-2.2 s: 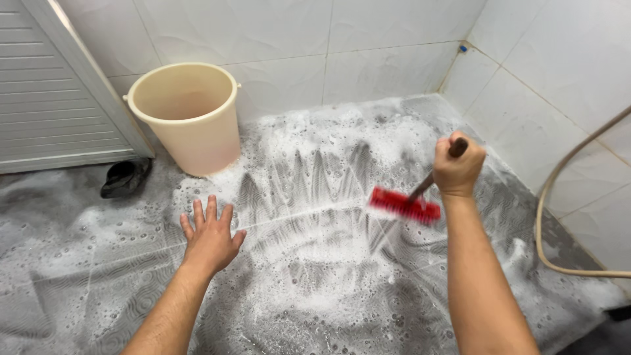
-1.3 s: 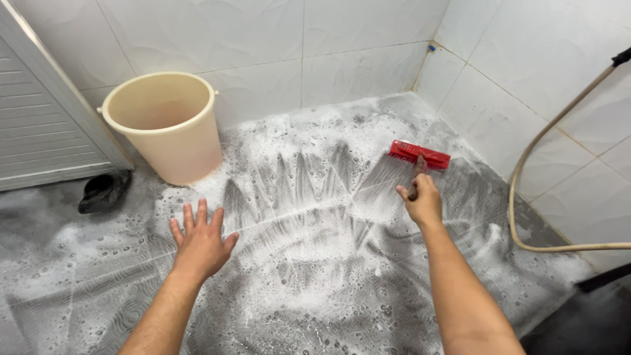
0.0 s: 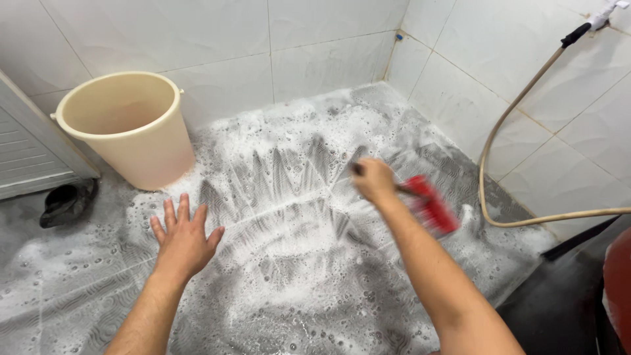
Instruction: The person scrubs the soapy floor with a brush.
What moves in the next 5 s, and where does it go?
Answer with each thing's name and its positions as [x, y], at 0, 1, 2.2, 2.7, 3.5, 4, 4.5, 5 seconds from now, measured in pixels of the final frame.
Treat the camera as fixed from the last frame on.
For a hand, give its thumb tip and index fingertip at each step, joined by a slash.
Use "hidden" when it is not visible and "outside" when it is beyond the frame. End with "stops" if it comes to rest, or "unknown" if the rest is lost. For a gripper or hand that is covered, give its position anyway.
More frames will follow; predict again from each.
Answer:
red scrub brush with wooden handle: [425, 200] [301, 182] [298, 205] [288, 194] [283, 315] [247, 326] [204, 345] outside
left hand: [221, 229]/[204, 206] [185, 237]/[165, 214] [174, 248]/[147, 210] [160, 259]/[135, 222] [115, 274]/[85, 237] [118, 273]/[89, 238] [98, 282]/[57, 236] [82, 289]/[43, 251]
right hand: [351, 172]/[355, 180] [364, 138]/[362, 152] [363, 201]/[358, 218] [355, 211]/[348, 223] [358, 225]/[360, 249] [334, 229]/[339, 255] [275, 260]/[273, 284] [202, 258]/[212, 283]

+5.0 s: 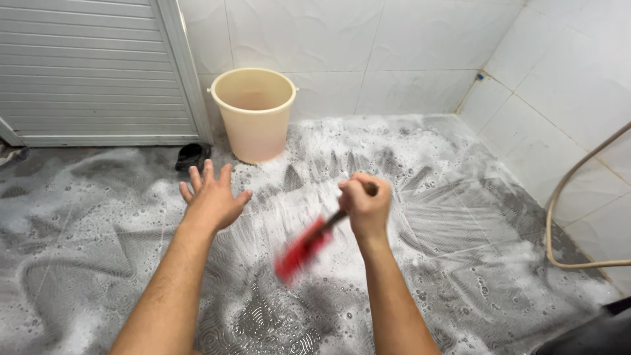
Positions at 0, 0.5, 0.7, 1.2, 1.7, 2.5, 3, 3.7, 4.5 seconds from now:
red scrub brush with wooden handle: [307, 247] [272, 228] [282, 244] [309, 252] [328, 233] [320, 171] [325, 180] [315, 180] [336, 206]
left hand: [249, 194]/[228, 165] [240, 198]/[219, 171] [234, 198]/[212, 171] [226, 203]/[204, 176] [237, 192]/[211, 157] [259, 190]/[235, 153] [246, 181]/[219, 148] [251, 180]/[228, 154] [231, 190]/[206, 163]
right hand: [341, 185]/[345, 202] [305, 177]/[307, 193] [320, 180]/[319, 195] [345, 166]/[346, 181] [396, 146]/[390, 157] [392, 169]/[387, 178] [393, 173]/[390, 185] [357, 175]/[359, 188] [472, 149]/[475, 158]

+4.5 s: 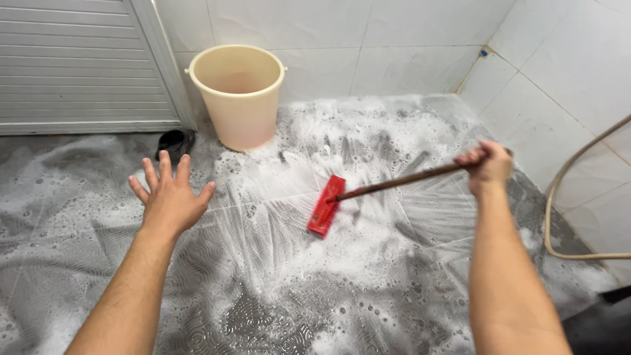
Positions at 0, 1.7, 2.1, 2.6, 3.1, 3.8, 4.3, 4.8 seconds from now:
red scrub brush with wooden handle: [331, 201] [350, 232] [213, 223] [337, 214] [229, 186] [401, 182] [395, 206] [483, 207]
left hand: [212, 187]/[185, 156] [178, 198]/[149, 177] [214, 190]/[188, 167] [203, 190]/[176, 167] [227, 184]/[202, 158] [253, 190]/[232, 163] [262, 190]/[246, 164] [275, 189]/[262, 169]
right hand: [483, 141]/[486, 152] [503, 143]/[505, 153] [356, 176]/[352, 187] [512, 176]/[511, 180] [344, 156]/[343, 166] [441, 184]/[439, 184] [307, 180]/[321, 202] [380, 175]/[395, 185]

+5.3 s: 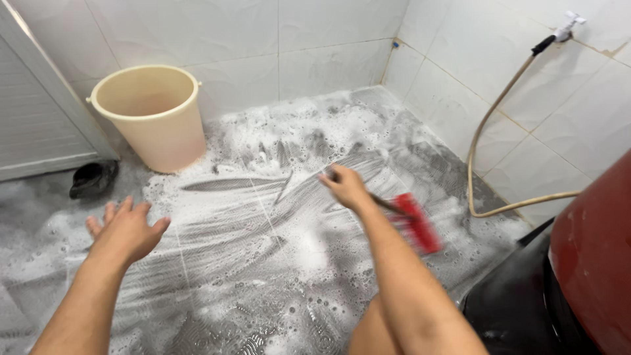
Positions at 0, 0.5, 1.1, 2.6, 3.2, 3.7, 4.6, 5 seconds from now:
red scrub brush with wooden handle: [413, 220] [347, 221] [283, 148] [164, 186] [149, 202] [103, 219] [172, 307] [156, 297]
left hand: [167, 222]/[147, 206] [185, 212]/[167, 196] [171, 216]/[152, 202] [125, 227]/[93, 201] [109, 212]/[58, 183] [117, 217]/[69, 189] [126, 224]/[82, 197] [131, 223]/[90, 196]
right hand: [321, 179]/[330, 188] [253, 188]/[273, 199] [285, 169]/[288, 168] [206, 191]/[211, 195] [199, 198]/[200, 205] [174, 221]/[179, 224] [207, 195]/[216, 208] [212, 208]/[217, 217]

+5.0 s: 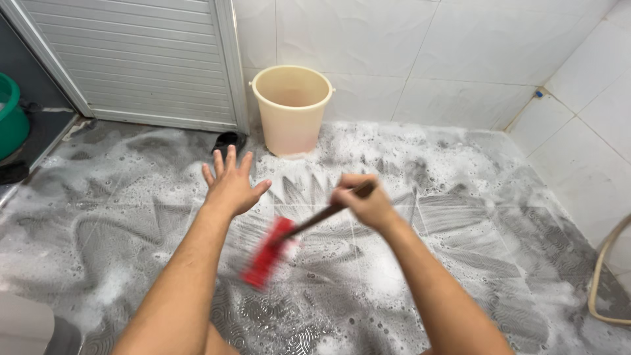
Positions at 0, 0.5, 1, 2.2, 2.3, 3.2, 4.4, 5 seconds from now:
red scrub brush with wooden handle: [272, 248] [303, 191] [370, 181] [379, 177] [382, 207] [384, 155] [370, 161] [370, 160]
left hand: [268, 184]/[248, 153] [282, 187]/[265, 156] [290, 184]/[274, 152] [300, 185]/[283, 154] [300, 185]/[283, 154] [304, 185]/[290, 156] unknown
right hand: [335, 194]/[336, 204] [362, 182]/[364, 189] [420, 177]/[423, 178] [412, 173]/[416, 180] [425, 164]/[429, 174] [395, 180]/[400, 187] [401, 183]/[408, 185] [402, 182]/[409, 185]

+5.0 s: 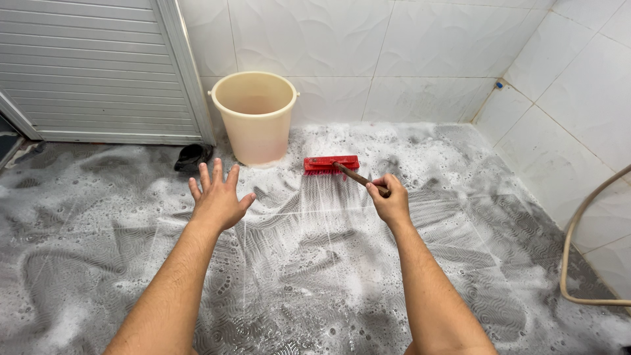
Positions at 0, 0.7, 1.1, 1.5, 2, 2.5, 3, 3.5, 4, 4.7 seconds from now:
red scrub brush with wooden handle: [334, 165] [335, 164] [334, 164] [333, 164] [334, 156] [304, 165] [286, 172] [269, 179] [264, 204] [245, 185]
left hand: [253, 196]/[235, 165] [254, 196]/[236, 167] [253, 197]/[236, 167] [252, 197]/[235, 167] [251, 198]/[234, 169] [249, 198]/[233, 172] [247, 199]/[231, 172] [243, 196]/[227, 168] [234, 199]/[218, 171] [240, 203]/[224, 174]
right hand: [368, 185]/[375, 188] [370, 186]/[377, 187] [370, 186]/[377, 187] [367, 185]/[372, 189] [351, 181]/[356, 183] [325, 183]/[330, 192] [319, 183]/[326, 192] [300, 187]/[307, 195] [293, 176]/[301, 189] [283, 195]/[290, 201]

